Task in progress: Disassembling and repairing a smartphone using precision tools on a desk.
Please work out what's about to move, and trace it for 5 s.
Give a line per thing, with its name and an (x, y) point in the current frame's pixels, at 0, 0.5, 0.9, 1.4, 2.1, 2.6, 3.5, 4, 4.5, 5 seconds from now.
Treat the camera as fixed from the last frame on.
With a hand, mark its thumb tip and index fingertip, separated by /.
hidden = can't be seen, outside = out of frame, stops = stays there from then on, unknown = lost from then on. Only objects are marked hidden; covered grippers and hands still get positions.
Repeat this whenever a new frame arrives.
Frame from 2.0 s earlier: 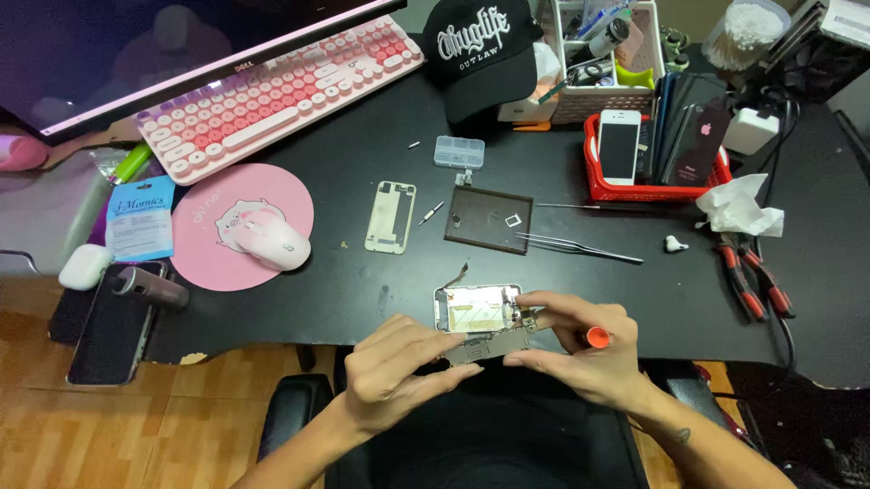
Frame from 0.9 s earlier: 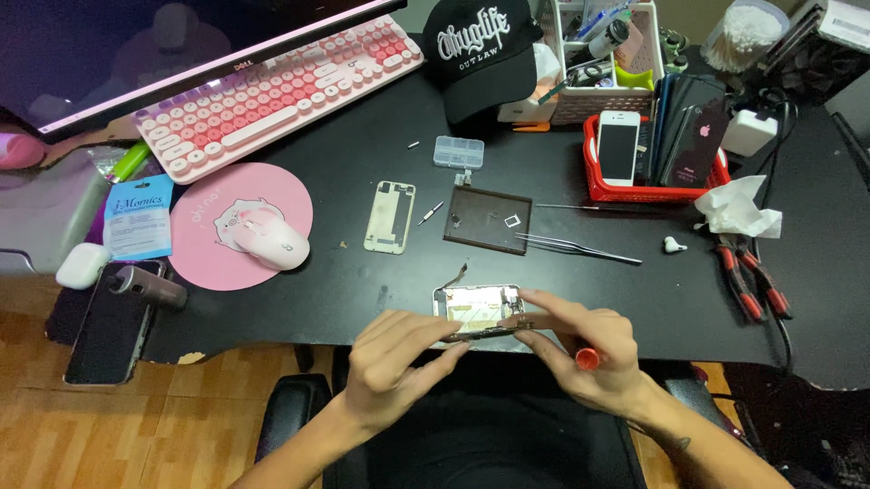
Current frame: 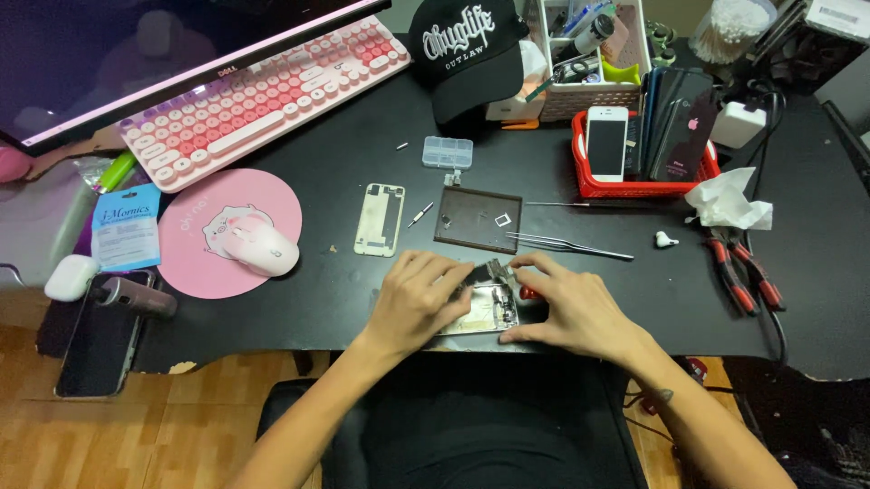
phone logic board: (478, 274) (460, 273) (471, 281) (475, 284) (475, 290) stops
left hand: (471, 286)/(471, 270) (460, 286)/(455, 270) (462, 293)/(464, 282) (465, 291)/(467, 279) (468, 298)/(468, 283) (474, 298)/(468, 285) (479, 298)/(470, 285) (479, 297)/(466, 291) (480, 302)/(474, 289) (483, 301)/(483, 289)
right hand: (502, 342)/(521, 295) (503, 340)/(499, 300) (503, 336)/(498, 301) (499, 337)/(496, 304) (504, 335)/(496, 309) (502, 337)/(491, 266) (503, 334)/(496, 275) (504, 328)/(508, 309) (503, 329)/(491, 279) (506, 331)/(495, 282)

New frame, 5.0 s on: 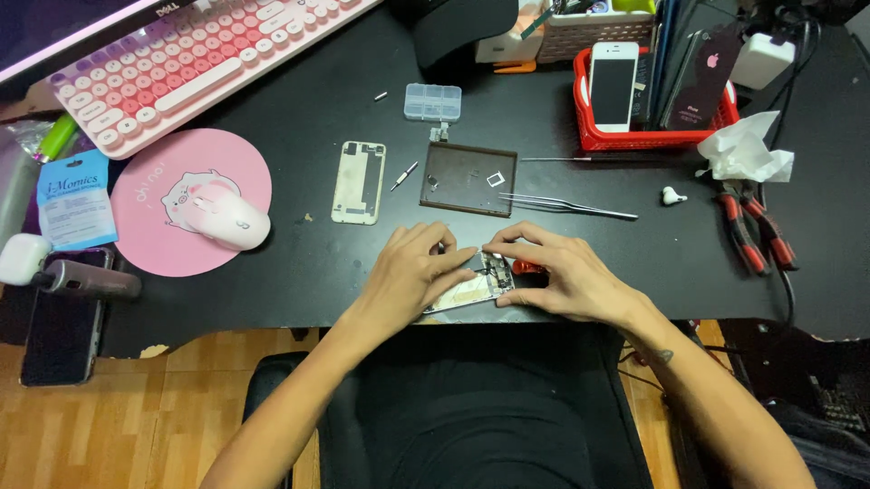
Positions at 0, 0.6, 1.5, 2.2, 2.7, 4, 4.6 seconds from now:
phone logic board: (470, 262) (468, 264) (465, 266) (460, 268) (459, 276) (473, 265) (471, 265)
red precision screwdriver: (526, 266) (529, 261) (525, 266) (519, 269) (499, 296) (592, 164) (592, 164)
metal tweezers: (570, 206) (570, 206) (570, 206) (570, 206) (570, 206) (548, 203) (521, 299)
left hand: (473, 272)/(473, 258) (471, 276)/(468, 258) (436, 298)/(455, 239) (437, 319)/(419, 258) (440, 342)/(424, 251) (474, 336)/(449, 286) (471, 333)/(456, 277)
right hand: (499, 304)/(487, 251) (496, 299)/(501, 266) (497, 305)/(487, 256) (497, 306)/(477, 245) (480, 290)/(474, 287) (557, 204)/(558, 197) (530, 306)/(528, 307)

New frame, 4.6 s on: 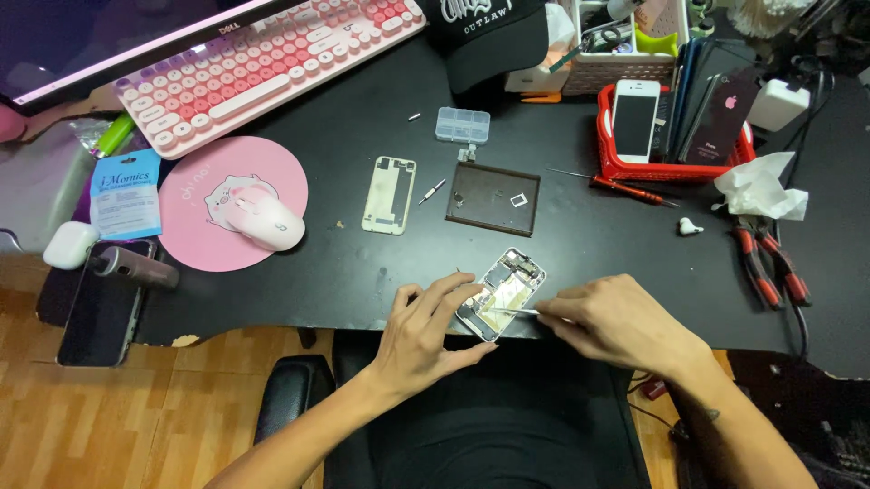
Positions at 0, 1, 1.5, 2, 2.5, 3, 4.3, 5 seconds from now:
metal tweezers: (541, 314) (525, 339) (520, 340) (519, 334) (552, 327) (557, 323) (567, 314) (561, 315)
left hand: (492, 343)/(482, 287) (499, 351)/(486, 265) (501, 353)/(491, 265) (508, 348)/(496, 265) (475, 334)/(487, 258) (476, 330)/(494, 285) (493, 313)/(500, 274) (495, 317)/(503, 276)
right hand: (549, 321)/(547, 322) (537, 352)/(527, 331) (530, 361)/(520, 336) (535, 350)/(520, 328) (537, 340)/(539, 316) (525, 335)/(527, 277) (532, 310)/(530, 274) (530, 304)/(523, 271)

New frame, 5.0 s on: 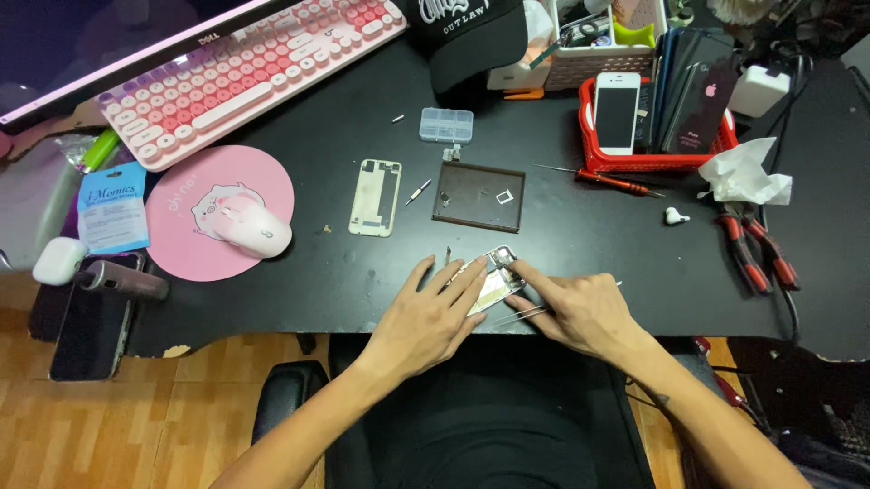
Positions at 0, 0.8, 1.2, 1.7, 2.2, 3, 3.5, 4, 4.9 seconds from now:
opened smartphone chassis: (488, 281) (476, 283) (473, 284) (476, 289) (475, 298) (476, 377) (474, 387) (471, 382) (469, 393)
phone logic board: (489, 264) (478, 270) (475, 272) (479, 274) (477, 287) (479, 362) (474, 369) (472, 360) (468, 372)
metal tweezers: (546, 308) (529, 300) (521, 300) (526, 311) (524, 333) (567, 374) (568, 376) (552, 369) (576, 445)
left hand: (482, 313)/(488, 272) (449, 311)/(470, 287) (473, 322)/(487, 297) (470, 315)/(465, 291) (487, 301)/(478, 287) (490, 372)/(481, 356) (485, 362)/(480, 364) (481, 349)/(485, 342) (477, 371)/(482, 347)
right hand: (517, 299)/(509, 266) (503, 312)/(492, 271) (501, 310)/(489, 273) (508, 314)/(497, 274) (504, 306)/(493, 285) (516, 366)/(500, 333) (516, 361)/(494, 341) (514, 380)/(493, 327) (526, 404)/(507, 394)

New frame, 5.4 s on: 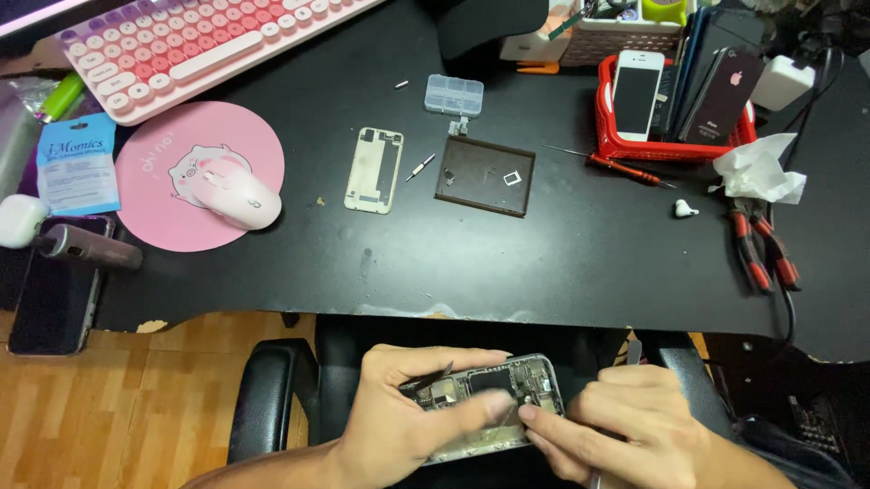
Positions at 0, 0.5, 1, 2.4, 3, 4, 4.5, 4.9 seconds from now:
opened smartphone chassis: (485, 409) (476, 369) (474, 355) (482, 360) (488, 380) (484, 393) (479, 378) (481, 372)
phone logic board: (485, 384) (475, 356) (473, 340) (490, 337) (494, 364) (483, 366) (484, 365) (487, 355)
metal tweezers: (612, 421) (600, 381) (580, 355) (561, 352) (610, 363) (613, 397) (585, 379) (574, 363)
left hand: (504, 400)/(504, 360) (489, 363)/(485, 324) (484, 346)/(482, 306) (491, 355)/(497, 341) (498, 381)/(508, 349) (493, 365)/(496, 343) (497, 374)/(470, 357) (504, 368)/(467, 324)
right hand: (532, 424)/(520, 408) (629, 397)/(608, 365) (590, 372)/(596, 340) (594, 354)/(569, 333) (597, 355)/(587, 345) (554, 427)/(542, 334) (515, 384)/(512, 341) (512, 358)/(505, 341)

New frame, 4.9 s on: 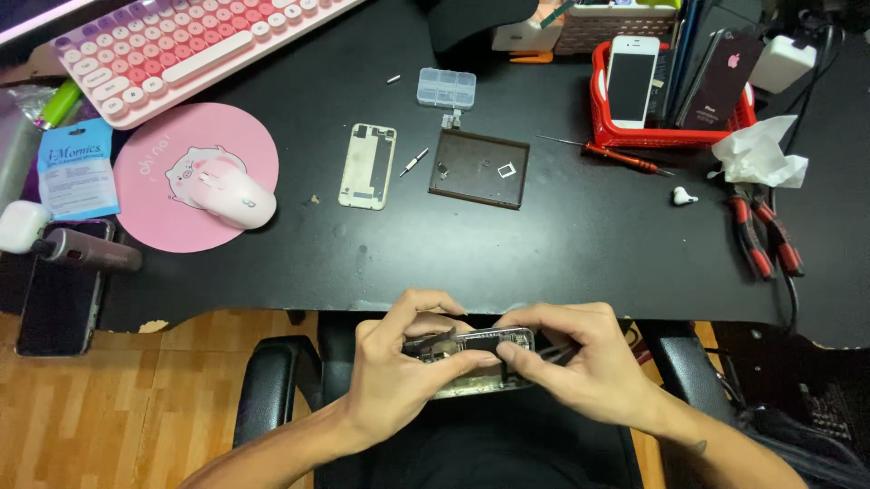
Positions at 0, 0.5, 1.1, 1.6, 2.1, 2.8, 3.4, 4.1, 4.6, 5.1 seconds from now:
opened smartphone chassis: (470, 363) (489, 351) (492, 359) (494, 358) (514, 368) (521, 378) (526, 386) (522, 364) (493, 343) (465, 339)
phone logic board: (476, 346) (495, 331) (493, 340) (495, 337) (513, 347) (520, 358) (523, 366) (519, 346) (496, 329) (479, 332)
metal tweezers: (563, 352) (569, 322) (564, 333) (565, 313) (590, 323) (595, 336) (609, 352) (598, 333) (558, 329) (537, 354)
left hand: (493, 358)/(455, 315) (483, 340)/(460, 281) (481, 337)/(480, 336) (482, 334)/(487, 328) (464, 346)/(494, 324) (479, 370)/(502, 334) (477, 371)/(508, 344) (479, 362)/(499, 318) (479, 326)/(468, 332) (471, 317)/(461, 302)
right hand: (501, 348)/(495, 332) (519, 328)/(524, 339) (504, 335)/(510, 351) (504, 332)/(508, 348) (525, 339)/(526, 350) (530, 350)/(533, 361) (534, 358)/(536, 365) (531, 339)/(530, 346) (515, 332)/(512, 339) (485, 354)/(500, 368)

